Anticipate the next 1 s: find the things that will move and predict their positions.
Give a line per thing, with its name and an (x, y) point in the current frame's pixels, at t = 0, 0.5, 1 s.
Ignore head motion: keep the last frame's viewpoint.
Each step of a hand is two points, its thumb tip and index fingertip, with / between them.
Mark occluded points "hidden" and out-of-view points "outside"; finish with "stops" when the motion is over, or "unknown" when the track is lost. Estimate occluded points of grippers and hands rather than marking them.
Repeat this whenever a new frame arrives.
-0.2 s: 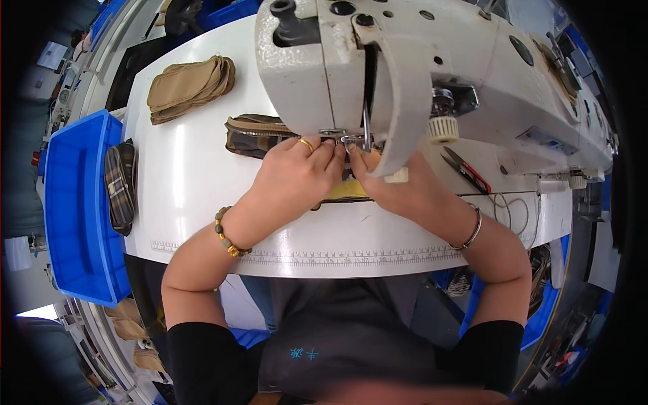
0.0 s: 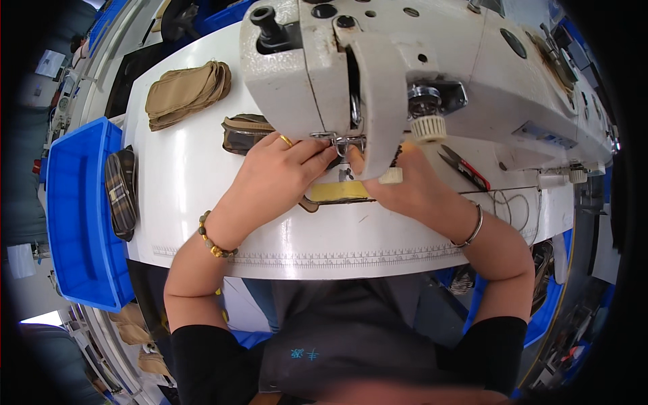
right hand: (362, 186)/(356, 173) (369, 181)/(380, 180) (363, 187)/(368, 185)

